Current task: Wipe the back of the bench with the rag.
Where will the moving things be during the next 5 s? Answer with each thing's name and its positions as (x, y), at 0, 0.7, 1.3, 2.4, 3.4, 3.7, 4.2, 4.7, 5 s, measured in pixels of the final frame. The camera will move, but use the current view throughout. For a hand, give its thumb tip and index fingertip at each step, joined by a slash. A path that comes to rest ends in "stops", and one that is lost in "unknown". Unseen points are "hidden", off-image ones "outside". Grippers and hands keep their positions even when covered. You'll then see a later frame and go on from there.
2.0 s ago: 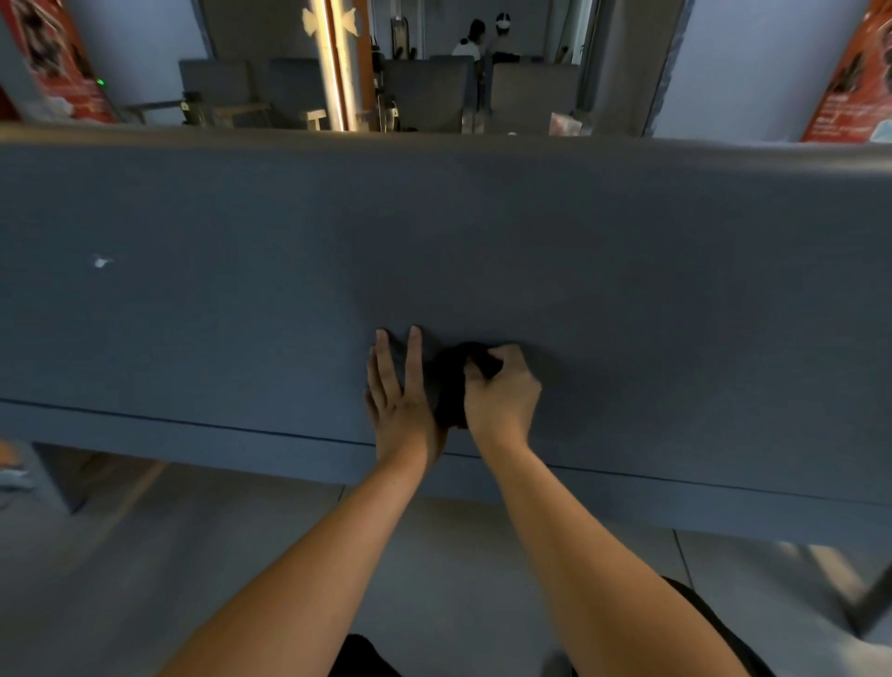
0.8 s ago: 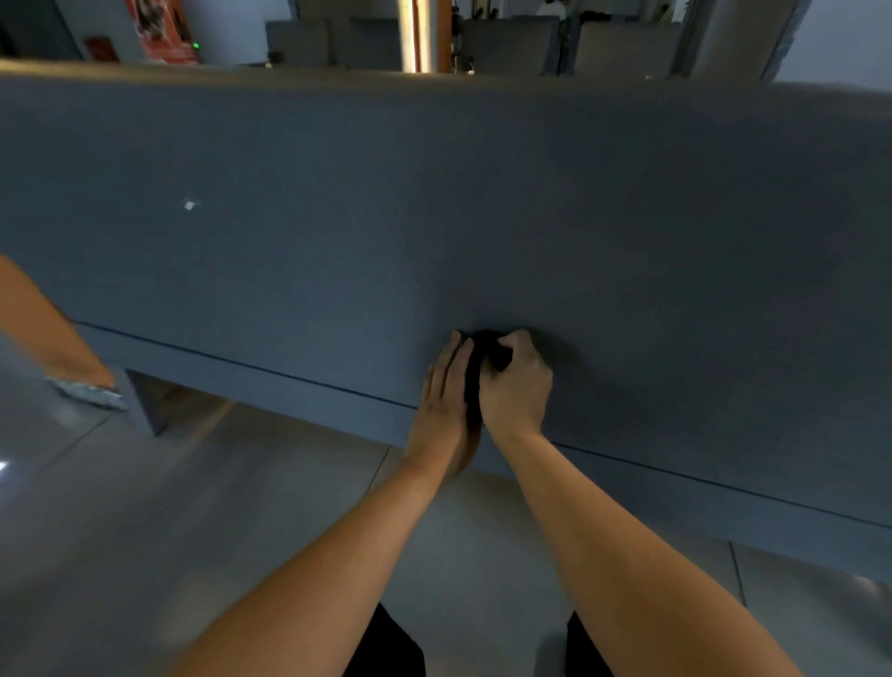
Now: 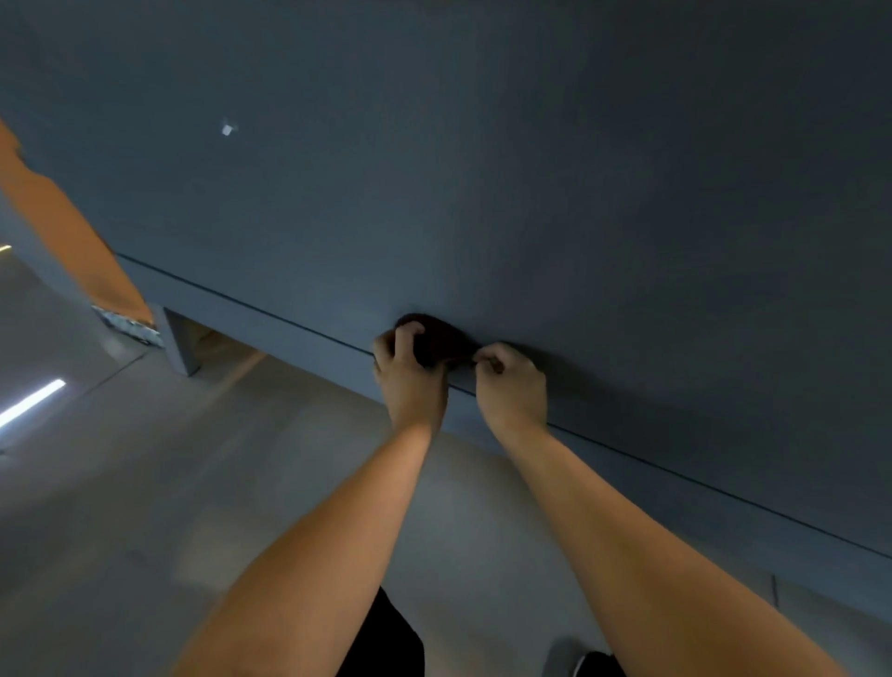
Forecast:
dark brown rag: (435, 341) (412, 348) (392, 349) (513, 309) (549, 289) (540, 347) (559, 310) (574, 294) (668, 199)
left hand: (432, 367)/(422, 330) (411, 369)/(395, 347) (400, 367)/(395, 360) (494, 327)/(492, 303) (537, 288)/(533, 263) (513, 335)/(524, 325) (539, 295)/(543, 291) (554, 318)/(571, 263) (561, 226)/(552, 139)
right hand: (491, 362)/(473, 357) (494, 371)/(478, 369) (490, 363)/(473, 368) (548, 339)/(529, 344) (593, 327)/(569, 318) (597, 333)/(574, 328) (604, 319)/(584, 307) (567, 313)/(597, 273) (750, 165)/(784, 100)

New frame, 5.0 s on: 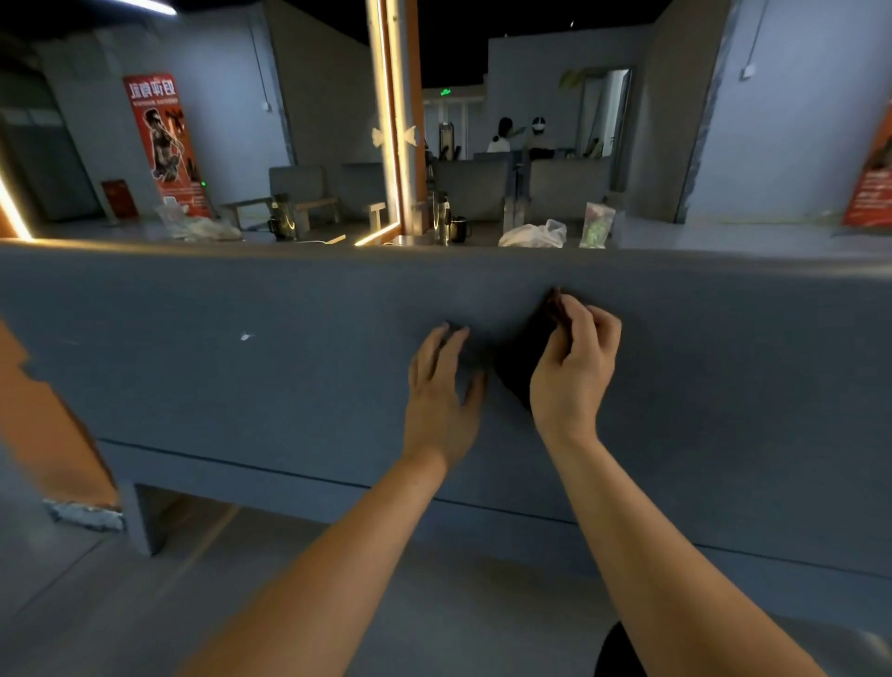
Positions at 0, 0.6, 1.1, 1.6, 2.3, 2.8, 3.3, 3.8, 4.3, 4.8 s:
dark brown rag: (531, 352) (485, 412) (496, 393) (477, 407) (431, 442) (342, 452) (246, 430) (312, 395) (320, 323) (349, 412)
left hand: (480, 372)/(464, 327) (469, 384)/(447, 324) (450, 406)/(445, 330) (445, 408)/(439, 340) (419, 403)/(409, 380) (338, 422)/(339, 411) (230, 401)/(226, 392) (301, 383)/(303, 375) (357, 318)/(343, 294) (365, 413)/(361, 394)
right hand: (563, 332)/(567, 303) (501, 366)/(492, 337) (522, 349)/(520, 318) (495, 363)/(484, 334) (429, 408)/(418, 381) (340, 404)/(320, 384) (253, 407)/(240, 414) (322, 387)/(304, 370) (377, 374)/(364, 383) (377, 414)/(370, 420)

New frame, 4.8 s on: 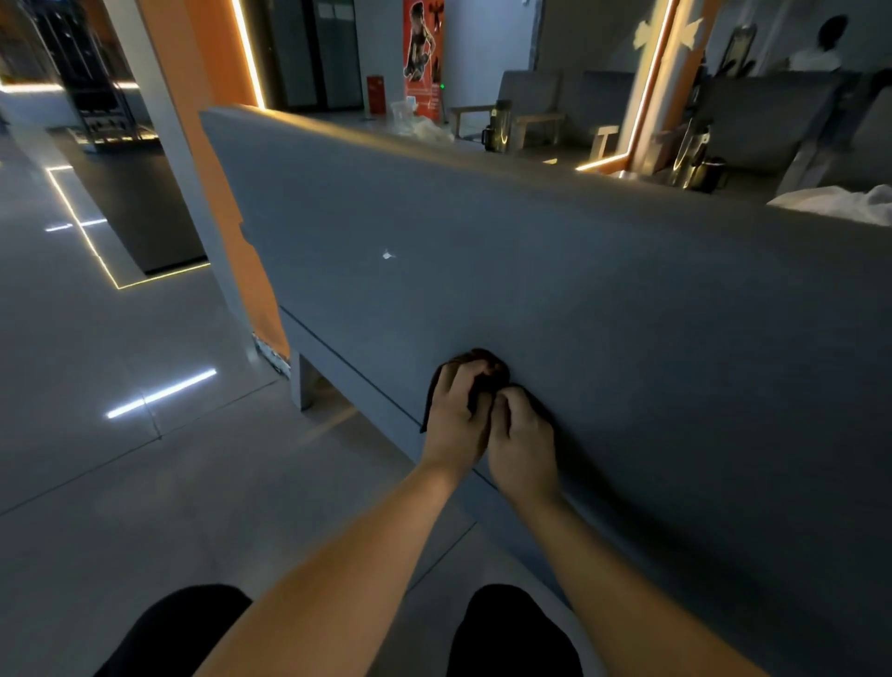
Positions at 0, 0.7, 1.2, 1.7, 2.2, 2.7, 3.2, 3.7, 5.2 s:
dark brown rag: (470, 382) (429, 393) (410, 402) (371, 356) (365, 351) (372, 360) (374, 363) (374, 371) (396, 280)
left hand: (488, 391)/(492, 366) (436, 404)/(445, 382) (410, 409)/(404, 391) (381, 366)/(372, 342) (373, 360)/(364, 336) (374, 368)/(377, 349) (376, 373)/(379, 353) (380, 382)/(382, 359) (389, 277)/(380, 252)
right hand: (501, 400)/(490, 402) (460, 423)/(455, 401) (442, 440)/(432, 413) (404, 388)/(398, 356) (416, 405)/(400, 367) (407, 401)/(400, 368) (408, 402)/(399, 368) (408, 405)/(399, 371) (436, 368)/(420, 312)

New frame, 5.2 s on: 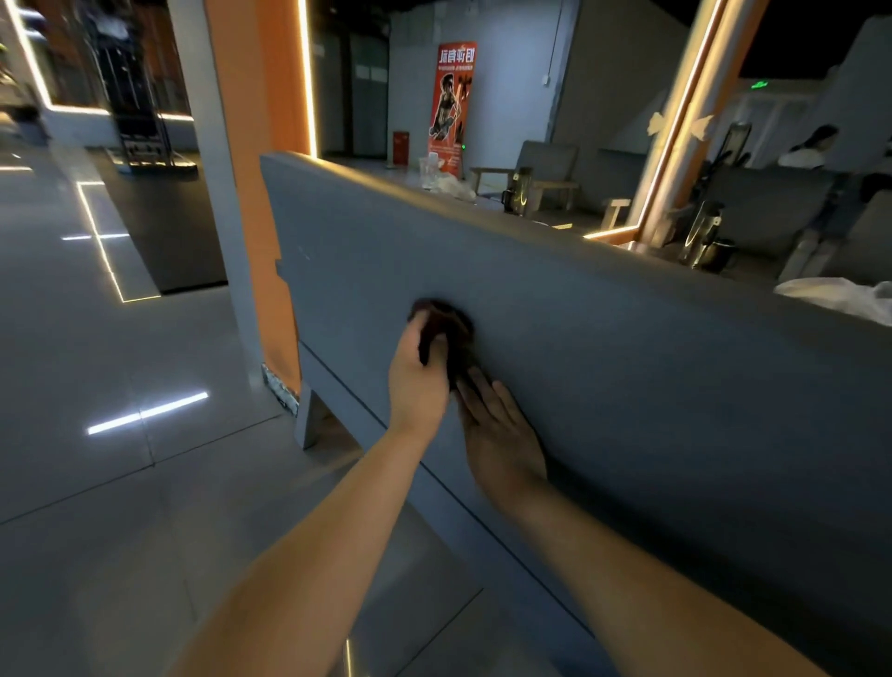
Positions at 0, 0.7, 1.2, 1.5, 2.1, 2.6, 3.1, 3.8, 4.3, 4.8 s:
dark brown rag: (443, 335) (432, 297) (438, 379) (440, 366) (426, 333) (426, 354) (434, 361) (434, 354) (435, 294) (425, 339)
left hand: (439, 332)/(430, 306) (457, 306)/(454, 290) (428, 356)/(441, 356) (400, 343)/(410, 329) (427, 343)/(412, 272) (410, 349)/(404, 275) (407, 355)/(406, 279) (409, 359)/(408, 285) (411, 342)/(405, 278) (422, 344)/(413, 268)
right hand: (475, 427)/(464, 369) (493, 442)/(475, 381) (438, 416)/(455, 364) (460, 387)/(453, 345) (435, 356)/(441, 327) (430, 370)/(432, 345) (431, 377)/(446, 358) (438, 369)/(450, 343) (421, 296)/(442, 287) (433, 344)/(432, 322)

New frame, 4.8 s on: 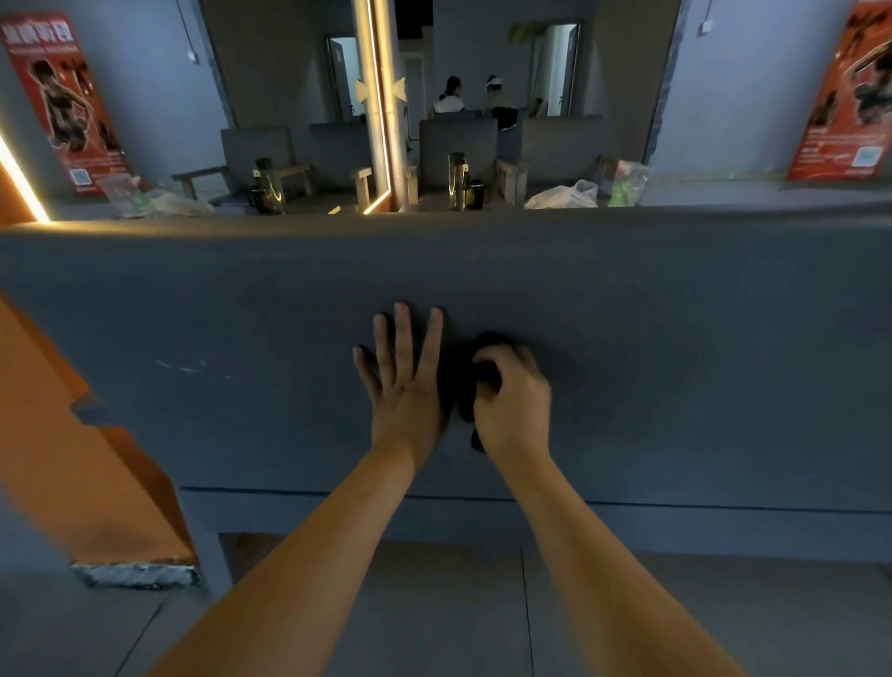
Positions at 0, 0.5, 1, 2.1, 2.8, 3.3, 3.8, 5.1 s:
dark brown rag: (479, 377) (468, 365) (461, 373) (479, 373) (473, 433) (461, 368) (492, 341) (482, 367)
left hand: (447, 386)/(422, 311) (446, 391)/(418, 316) (448, 389)/(419, 318) (448, 409)/(413, 339) (445, 432)/(416, 360) (457, 388)/(409, 324) (454, 394)/(410, 327) (440, 423)/(410, 360)
right hand: (490, 377)/(479, 356) (477, 375)/(463, 353) (476, 385)/(461, 361) (492, 379)/(481, 358) (476, 443)/(465, 430) (477, 380)/(459, 356) (499, 358)/(485, 332) (492, 386)/(470, 358)

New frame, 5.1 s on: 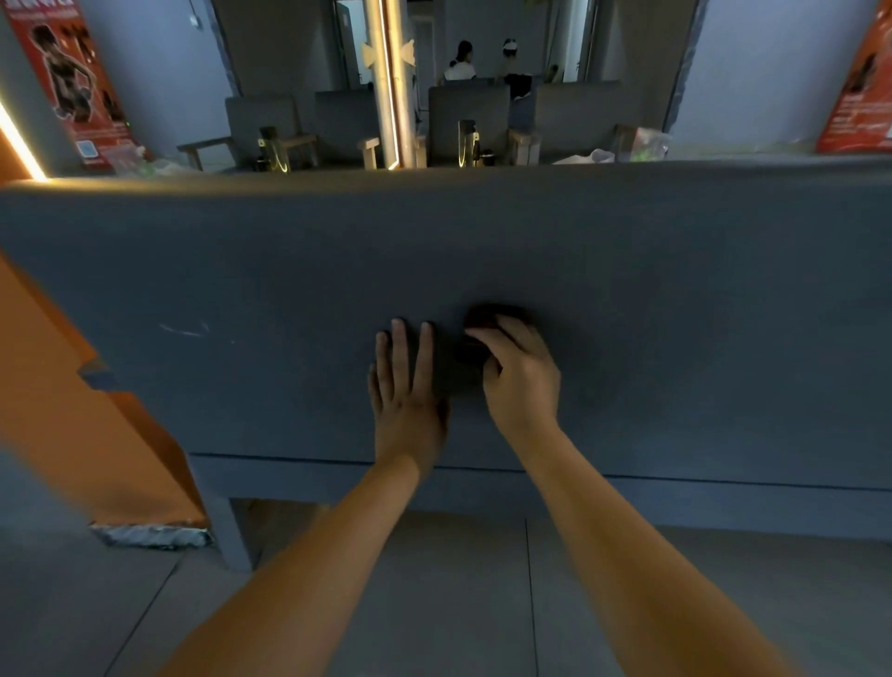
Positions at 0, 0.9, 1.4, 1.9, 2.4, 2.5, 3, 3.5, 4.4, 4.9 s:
dark brown rag: (489, 335) (463, 321) (459, 415) (515, 340) (487, 439) (499, 416) (572, 428) (513, 438) (373, 468) (284, 446)
left hand: (445, 393)/(415, 327) (436, 411)/(404, 350) (432, 403)/(402, 340) (460, 397)/(409, 340) (459, 400)/(409, 345) (461, 408)/(411, 355) (474, 440)/(436, 387) (467, 453)/(437, 397) (359, 467)/(351, 439) (266, 438)/(274, 418)
right hand: (499, 355)/(477, 326) (470, 343)/(459, 308) (456, 423)/(449, 416) (523, 365)/(506, 335) (488, 441)/(479, 431) (508, 428)/(498, 415) (584, 452)/(572, 431) (530, 450)/(516, 438) (387, 443)/(381, 435) (287, 428)/(287, 419)

